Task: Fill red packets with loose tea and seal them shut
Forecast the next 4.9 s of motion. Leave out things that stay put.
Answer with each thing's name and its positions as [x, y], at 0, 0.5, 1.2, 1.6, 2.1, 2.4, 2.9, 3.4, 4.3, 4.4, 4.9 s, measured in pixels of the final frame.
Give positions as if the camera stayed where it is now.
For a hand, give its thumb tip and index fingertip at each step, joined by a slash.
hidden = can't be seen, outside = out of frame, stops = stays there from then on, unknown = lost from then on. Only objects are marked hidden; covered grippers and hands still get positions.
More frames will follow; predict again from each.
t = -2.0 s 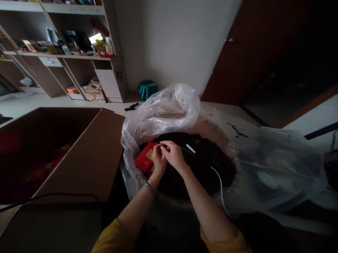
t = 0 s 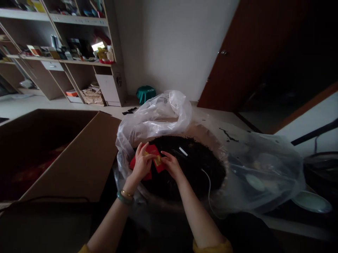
red packet with gold label: [157, 160] [163, 160] [162, 161] [163, 163] [165, 163] [165, 164] [164, 162] [165, 163] [166, 164] [166, 164] [153, 154]
left hand: [149, 157]/[156, 155] [159, 159]/[160, 156] [160, 160]/[161, 156] [160, 161]/[162, 156] [163, 161]/[165, 157] [163, 161]/[165, 157] [157, 153]/[161, 153] [158, 155]/[162, 154] [163, 169]/[167, 157] [164, 168]/[166, 157] [158, 157]/[152, 150]
right hand: [162, 155]/[161, 152] [169, 156]/[168, 145] [169, 155]/[167, 151] [172, 160]/[171, 165] [168, 163]/[168, 162] [168, 163]/[165, 163] [170, 160]/[164, 161] [169, 161]/[164, 162] [167, 157]/[160, 162] [170, 155]/[162, 163] [157, 170]/[158, 151]

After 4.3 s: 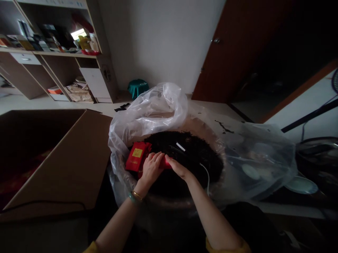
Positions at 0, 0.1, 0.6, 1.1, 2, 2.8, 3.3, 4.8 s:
red packet with gold label: [164, 162] [164, 162] [150, 153] [150, 154] [151, 154] [153, 153] [153, 155] [159, 156]
left hand: [161, 166]/[164, 154] [161, 166]/[163, 155] [155, 155]/[149, 148] [155, 155]/[148, 148] [156, 156]/[150, 149] [157, 157]/[150, 148] [157, 158]/[151, 149] [161, 160]/[158, 151]
right hand: [165, 155]/[157, 161] [168, 153]/[160, 162] [155, 169]/[154, 149] [166, 152]/[165, 149] [159, 161]/[158, 152] [157, 159]/[158, 150] [158, 173]/[156, 164] [166, 151]/[160, 147]

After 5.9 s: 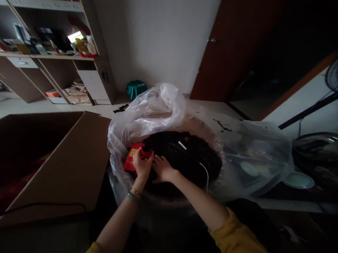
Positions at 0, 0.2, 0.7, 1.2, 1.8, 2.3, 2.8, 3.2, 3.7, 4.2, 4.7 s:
red packet with gold label: [146, 155] [147, 155] [150, 154] [158, 151] [160, 148] [159, 151] [162, 151] [161, 151] [165, 149] [170, 148] [166, 153]
left hand: [151, 152]/[142, 148] [152, 152]/[143, 147] [155, 154]/[148, 148] [162, 154]/[156, 145] [162, 155]/[157, 145] [164, 155]/[157, 145] [163, 157]/[161, 148] [163, 157]/[160, 149] [166, 158]/[160, 147] [160, 160]/[162, 147] [167, 157]/[161, 145]
right hand: [154, 183]/[149, 163] [157, 187]/[151, 174] [166, 161]/[161, 158] [166, 146]/[159, 136] [160, 148]/[162, 142] [160, 148]/[161, 148] [164, 147]/[164, 153] [163, 150]/[165, 152] [164, 147]/[167, 150] [169, 146]/[170, 147] [167, 151]/[165, 151]

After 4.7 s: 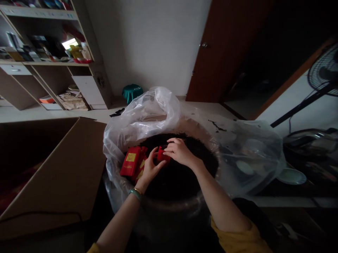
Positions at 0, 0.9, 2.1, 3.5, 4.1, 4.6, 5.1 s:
red packet with gold label: [162, 156] [161, 167] [159, 160] [162, 165] [163, 166] [161, 171] [160, 170]
black handheld heat sealer with white strip and cord: [180, 149] [180, 149] [183, 145] [169, 153] [168, 153] [167, 155] [177, 149]
left hand: [163, 160]/[157, 148] [162, 157]/[161, 160] [166, 163]/[163, 160] [169, 167]/[167, 165] [168, 165]/[166, 163] [162, 158]/[161, 161] [161, 157]/[161, 156]
right hand: [163, 154]/[162, 154] [163, 156]/[163, 157] [181, 150]/[182, 144] [168, 155]/[171, 157] [168, 156]/[172, 158] [167, 158]/[171, 160] [175, 152]/[179, 148]

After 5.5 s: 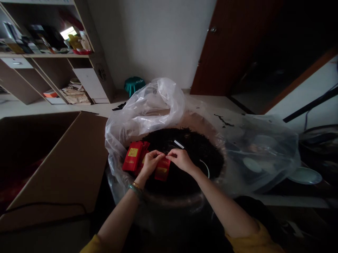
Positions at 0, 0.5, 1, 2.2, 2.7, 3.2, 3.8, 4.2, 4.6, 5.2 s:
red packet with gold label: [162, 169] [165, 159] [178, 140] [169, 152] [170, 153] [172, 122] hidden hidden hidden hidden
red packet with gold label: [133, 156] [133, 156] [133, 156] [133, 156] [133, 156] [133, 153] [132, 154] [165, 165] [169, 163] [172, 160]
left hand: [165, 154]/[163, 156] [158, 150]/[160, 149] [139, 154]/[136, 148] [166, 156]/[164, 154] [164, 154]/[164, 152] [138, 158]/[137, 157] [132, 156]/[134, 157] [156, 157]/[161, 158] [162, 157]/[161, 154] [162, 158]/[162, 154]
right hand: [165, 156]/[167, 158] [170, 151]/[173, 154] [185, 140]/[187, 140] [170, 154]/[171, 148] [171, 152]/[171, 149] [170, 123]/[164, 122] [162, 151]/[160, 155] [165, 157]/[163, 147] [168, 157]/[164, 143] [167, 155]/[164, 146]

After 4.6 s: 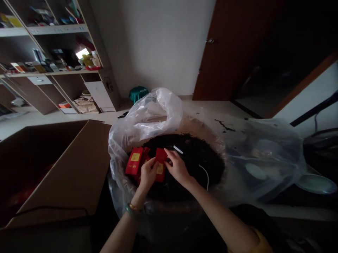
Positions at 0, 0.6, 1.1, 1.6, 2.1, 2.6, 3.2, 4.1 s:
right hand: [166, 162]/[162, 149] [165, 160]/[162, 151] [163, 159]/[160, 155] [164, 158]/[162, 150] [162, 161]/[163, 156] [165, 158]/[163, 156] [165, 158]/[164, 154] [162, 158]/[165, 159]

